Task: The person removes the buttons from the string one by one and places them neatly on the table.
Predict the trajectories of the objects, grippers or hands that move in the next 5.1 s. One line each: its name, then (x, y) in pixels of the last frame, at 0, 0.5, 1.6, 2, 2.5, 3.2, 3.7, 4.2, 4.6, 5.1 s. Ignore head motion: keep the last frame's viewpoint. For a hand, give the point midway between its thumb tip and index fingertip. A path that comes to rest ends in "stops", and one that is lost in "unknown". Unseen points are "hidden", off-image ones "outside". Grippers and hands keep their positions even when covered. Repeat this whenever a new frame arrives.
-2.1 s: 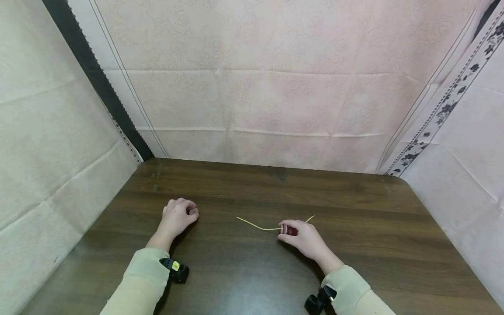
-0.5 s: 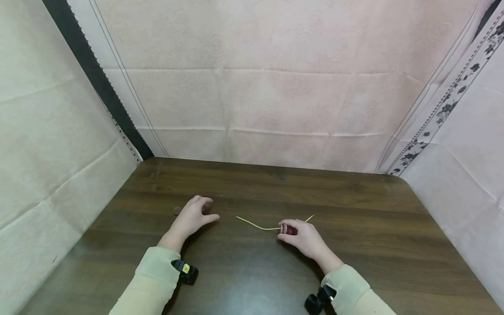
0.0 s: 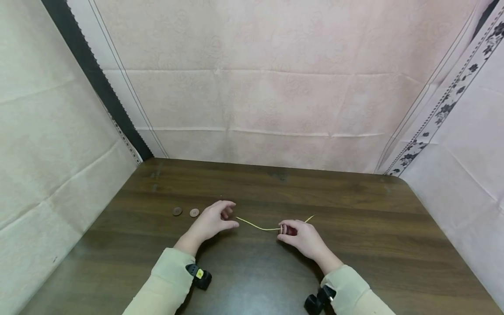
pink button: (281, 229) (281, 229) (281, 227) (281, 227) (280, 227) (277, 228) (270, 227) (262, 222) (255, 220) (249, 219)
left hand: (235, 215) (247, 219) (277, 227) (279, 229) (278, 229) (275, 228) (269, 226) (261, 222) (255, 220) (249, 218)

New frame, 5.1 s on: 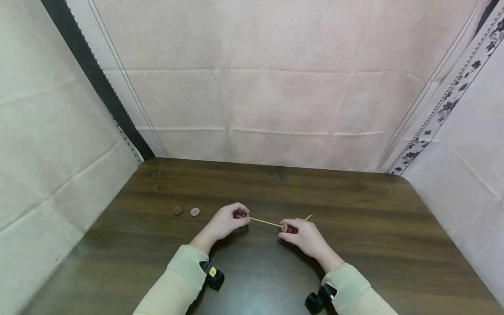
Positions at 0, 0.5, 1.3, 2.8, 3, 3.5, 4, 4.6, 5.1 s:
pink button: (249, 218) (242, 216) (230, 214) (213, 212) stops
left hand: (248, 217) (241, 216) (229, 214) (216, 213) (216, 214) (216, 215) (217, 214) (217, 215) (220, 211)

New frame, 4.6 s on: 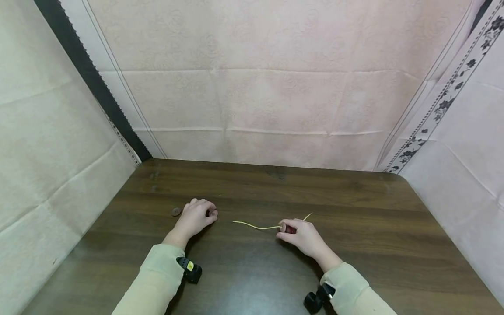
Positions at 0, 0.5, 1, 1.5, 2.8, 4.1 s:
left hand: (215, 216) (219, 212) (232, 213) (244, 217) (268, 225) (279, 231)

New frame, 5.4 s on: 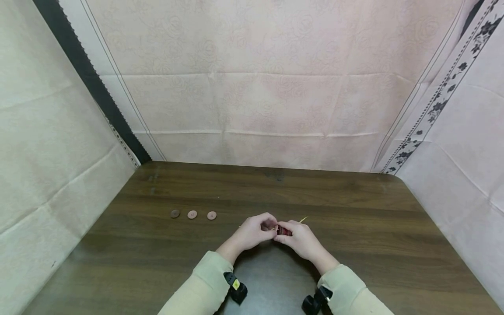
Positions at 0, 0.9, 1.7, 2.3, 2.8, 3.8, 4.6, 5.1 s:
pink button: (276, 228) (265, 225) (254, 222) (246, 219) (240, 218) (226, 215) (217, 211) (208, 210)
left hand: (276, 229) (264, 226) (254, 222) (246, 219) (240, 217) (226, 215) (215, 212) (207, 210)

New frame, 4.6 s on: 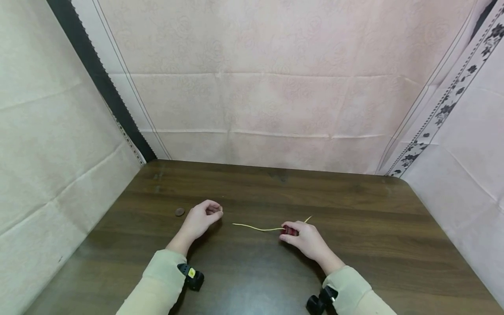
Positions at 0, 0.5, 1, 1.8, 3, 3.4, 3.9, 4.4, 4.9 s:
pink button: (221, 210) (213, 208) (201, 210) (188, 214) (175, 222) (175, 223) (175, 223) hidden hidden
left hand: (220, 211) (211, 208) (199, 210) (187, 214) (175, 222) (175, 223) (176, 222) (180, 215) (200, 211)

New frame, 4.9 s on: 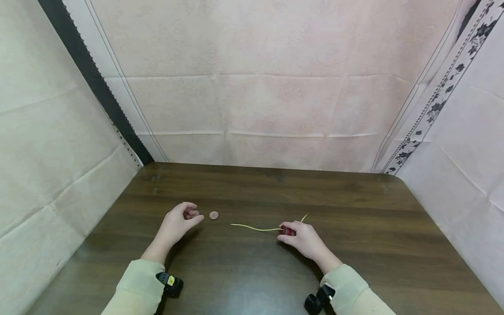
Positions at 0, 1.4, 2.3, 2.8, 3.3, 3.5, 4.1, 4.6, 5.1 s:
left hand: (198, 212) (244, 218) (258, 223) (268, 227) (276, 229) stops

